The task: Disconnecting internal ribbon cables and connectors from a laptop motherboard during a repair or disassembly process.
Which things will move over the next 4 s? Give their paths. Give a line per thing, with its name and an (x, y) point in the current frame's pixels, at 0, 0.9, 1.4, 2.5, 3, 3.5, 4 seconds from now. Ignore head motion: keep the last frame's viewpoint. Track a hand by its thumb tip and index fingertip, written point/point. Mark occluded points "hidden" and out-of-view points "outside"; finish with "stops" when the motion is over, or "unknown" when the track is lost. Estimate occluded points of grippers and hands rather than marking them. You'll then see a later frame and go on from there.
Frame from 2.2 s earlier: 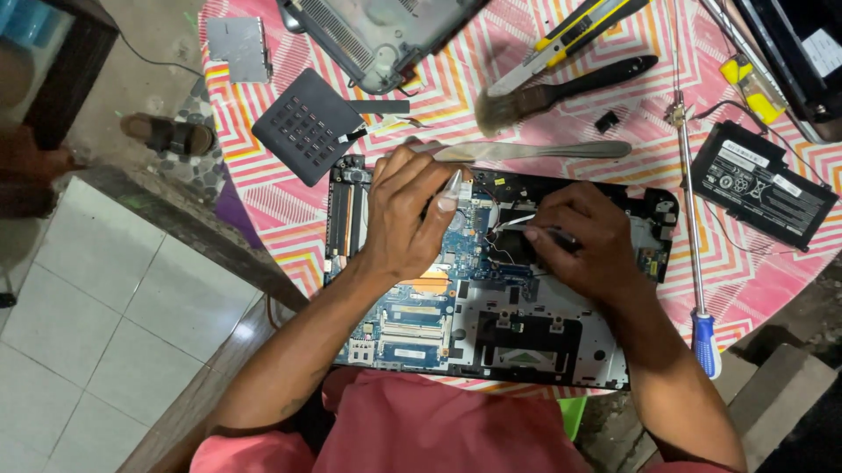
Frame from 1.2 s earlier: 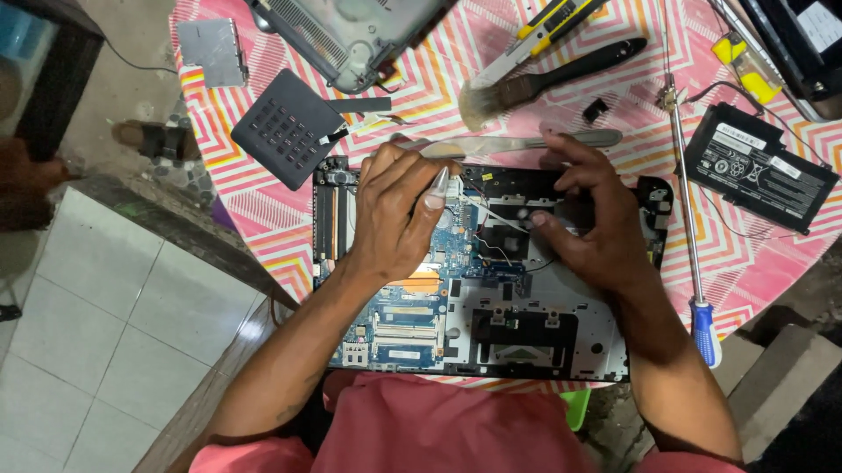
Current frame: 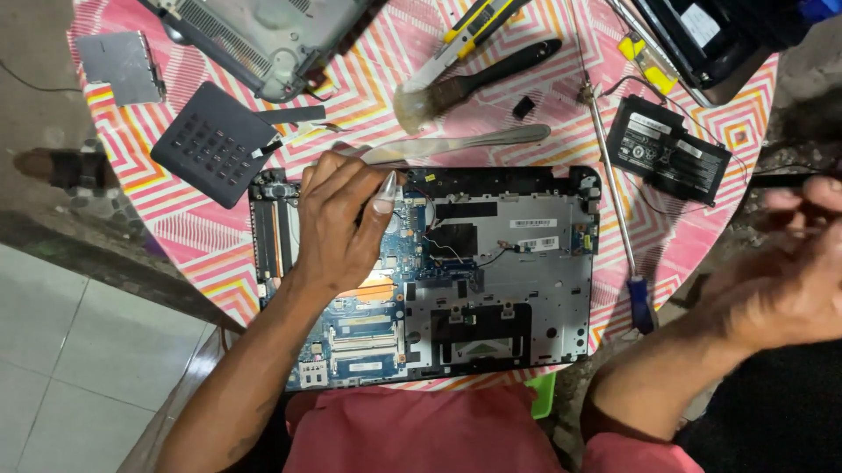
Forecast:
left hand: (383, 199)/(403, 182) (376, 187)/(388, 173) (407, 187)/(398, 191) (398, 193)/(400, 196) (400, 192)/(401, 196) (407, 190)/(403, 194) (405, 189)/(411, 185)
right hand: outside/(823, 200) (692, 396)/(662, 377) (566, 260)/(558, 250) (526, 246)/(526, 245) (518, 250)/(521, 246) (525, 246)/(521, 242) (529, 241)/(524, 239)

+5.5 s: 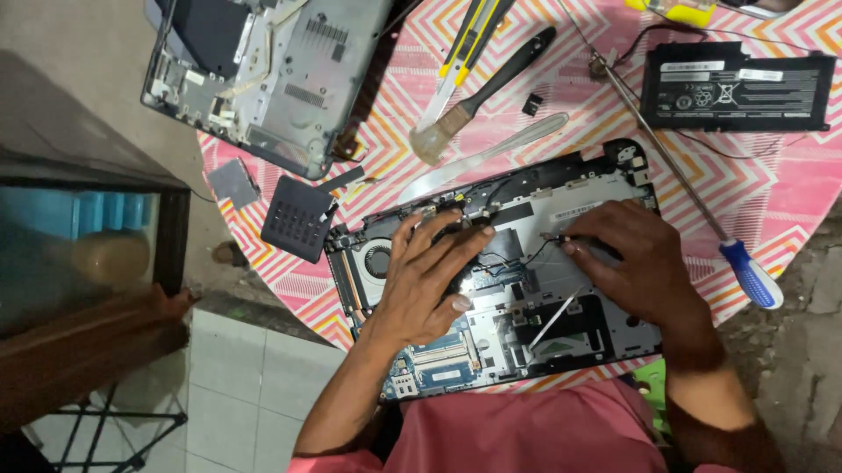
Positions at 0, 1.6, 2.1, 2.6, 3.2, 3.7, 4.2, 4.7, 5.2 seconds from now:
thin black cable with connector: (537, 252) (528, 254) (487, 228) (474, 225) (468, 218) (467, 226) stops
left hand: (465, 301)/(489, 232) (670, 442)/(653, 438) (651, 433)/(660, 435) (702, 467)/outside (688, 453)/(690, 460) (681, 452)/(679, 458) (699, 459)/(695, 463) (693, 456)/(690, 459) (683, 453)/(687, 460)
right hand: (566, 242)/(569, 234) (549, 235)/(552, 229) (514, 222)/(515, 215) (494, 210)/(495, 204) (491, 202)/(488, 205) (494, 208)/(488, 208) (498, 209)/(484, 211) (487, 207)/(491, 204) (488, 213)/(494, 213)

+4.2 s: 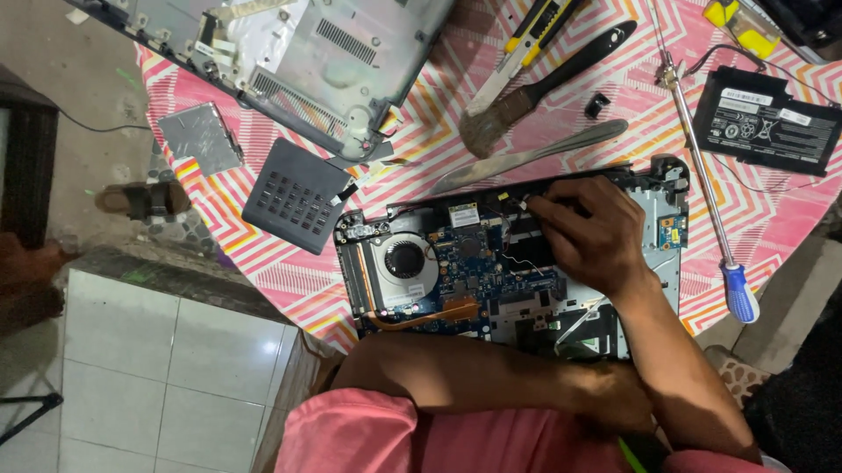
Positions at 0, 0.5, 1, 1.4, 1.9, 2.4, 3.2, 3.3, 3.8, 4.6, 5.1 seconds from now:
left hand: (624, 420)/(622, 423) (619, 417)/(618, 420) (621, 419)/(624, 424) (620, 419)/(623, 426) (626, 413)/(621, 421) (627, 412)/(619, 421) (637, 437)/(629, 425) (636, 416)/(631, 422) (630, 419)/(625, 426) (638, 418)/(627, 424) (634, 410)/(627, 422)

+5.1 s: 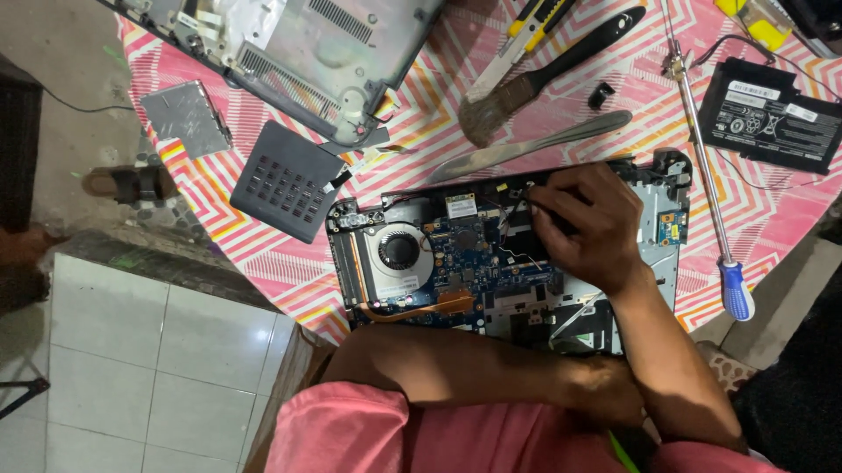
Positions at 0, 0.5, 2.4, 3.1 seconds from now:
left hand: (621, 402)/(614, 413) (612, 410)/(611, 416) (618, 373)/(611, 397) (602, 410)/(603, 398)
right hand: (536, 197)/(531, 198) (541, 198)/(539, 196) (529, 180)/(532, 179) (541, 179)/(540, 185)

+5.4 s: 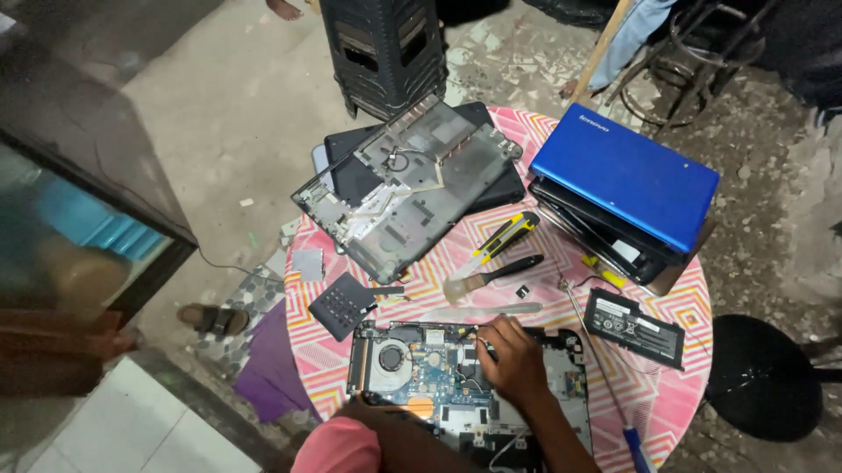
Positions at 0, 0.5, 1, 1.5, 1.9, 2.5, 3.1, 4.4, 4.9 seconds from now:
thin black cable with connector: (470, 346) (465, 348) (465, 354) (464, 347) (465, 352) (465, 353) (467, 348) (492, 347) (493, 362)
right hand: (482, 342)/(479, 337) (479, 345)/(479, 343) (480, 351)/(479, 348) (480, 350)/(481, 344) (480, 352)/(481, 349) (484, 355)/(482, 342) (483, 351)/(482, 348) (516, 341)/(512, 338) (517, 364)/(513, 364)

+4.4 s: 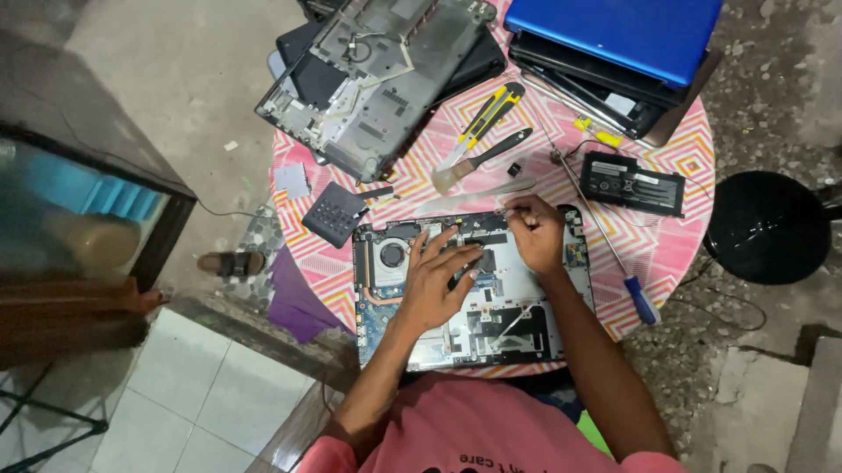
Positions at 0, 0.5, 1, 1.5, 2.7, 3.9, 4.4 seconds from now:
thin black cable with connector: (488, 222) (491, 236) (480, 227) (469, 220) (458, 224) stops
left hand: (474, 269)/(483, 252) (469, 253)/(471, 237) (458, 242)/(454, 228) (460, 246)/(457, 227) (450, 238)/(449, 224) (457, 244)/(454, 225) (459, 248)/(455, 227)
right hand: (511, 212)/(507, 208) (516, 234)/(511, 235) (505, 232)/(500, 217) (496, 233)/(486, 222) (489, 239)/(473, 218) stops

